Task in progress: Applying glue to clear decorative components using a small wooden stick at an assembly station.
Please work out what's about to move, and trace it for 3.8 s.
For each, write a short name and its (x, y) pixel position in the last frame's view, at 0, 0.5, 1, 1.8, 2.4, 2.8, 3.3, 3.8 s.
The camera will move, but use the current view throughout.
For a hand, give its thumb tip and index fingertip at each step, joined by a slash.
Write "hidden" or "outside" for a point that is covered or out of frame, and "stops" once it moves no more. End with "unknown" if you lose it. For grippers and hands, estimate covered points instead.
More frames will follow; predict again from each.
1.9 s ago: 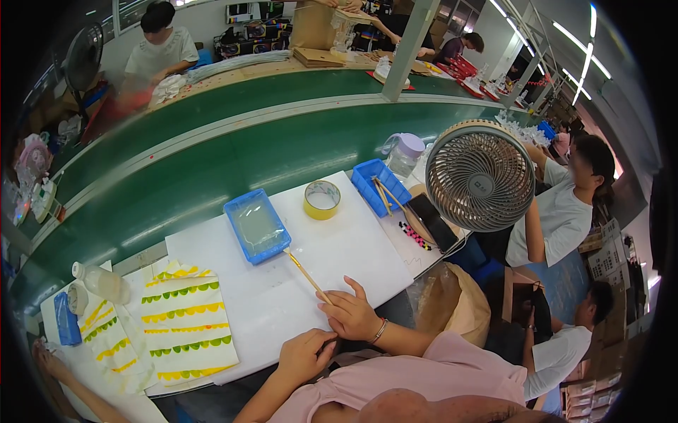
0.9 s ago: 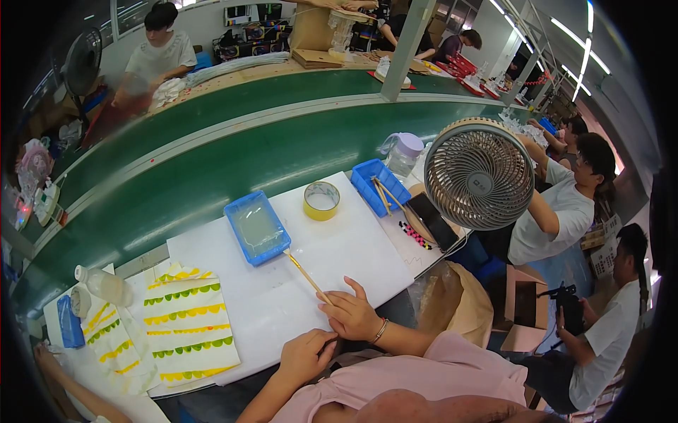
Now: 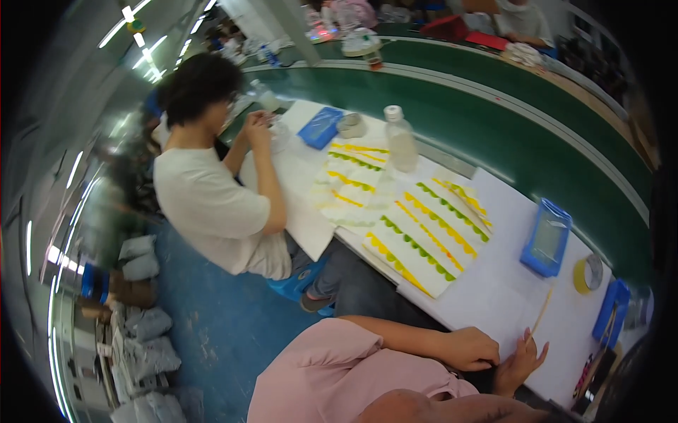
thin wooden glue brush: (540, 314) (548, 314) (557, 325) (549, 329) stops
left hand: (487, 367)/(493, 363) (491, 362)/(496, 358) (500, 347)/(504, 346) (490, 343)/(505, 330) (481, 344)/(501, 329) (485, 344)/(504, 329) (497, 329)/(508, 330) (498, 329)/(509, 331)

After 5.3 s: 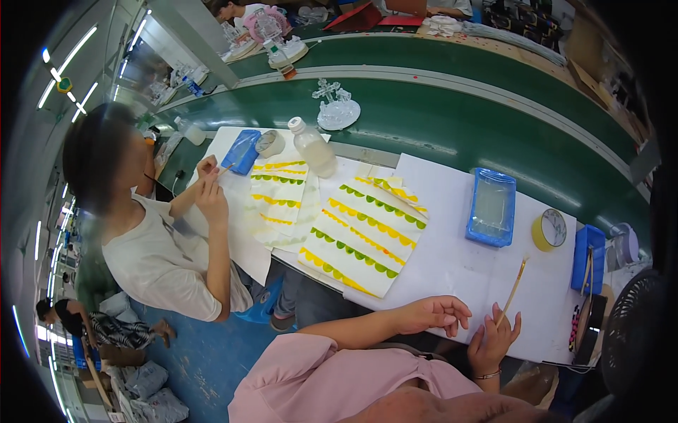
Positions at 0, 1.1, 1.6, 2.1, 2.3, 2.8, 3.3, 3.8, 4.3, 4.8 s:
thin wooden glue brush: (512, 293) (511, 291) (506, 290) (505, 290) (505, 290) (501, 292) (499, 292) (505, 293) (497, 291) (502, 292)

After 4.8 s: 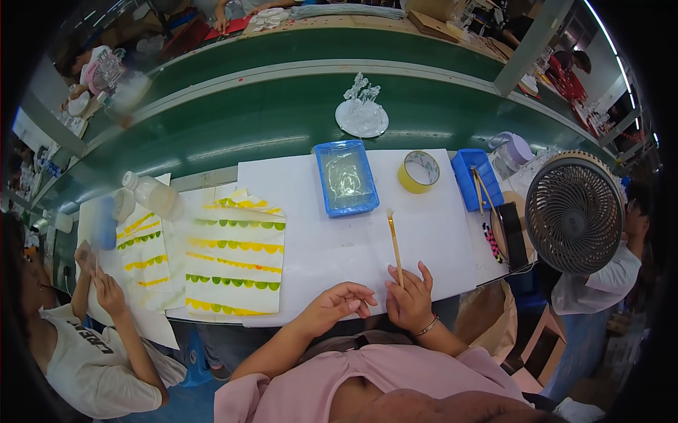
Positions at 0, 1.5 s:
left hand: (356, 302)/(370, 293) (371, 324)/(365, 309)

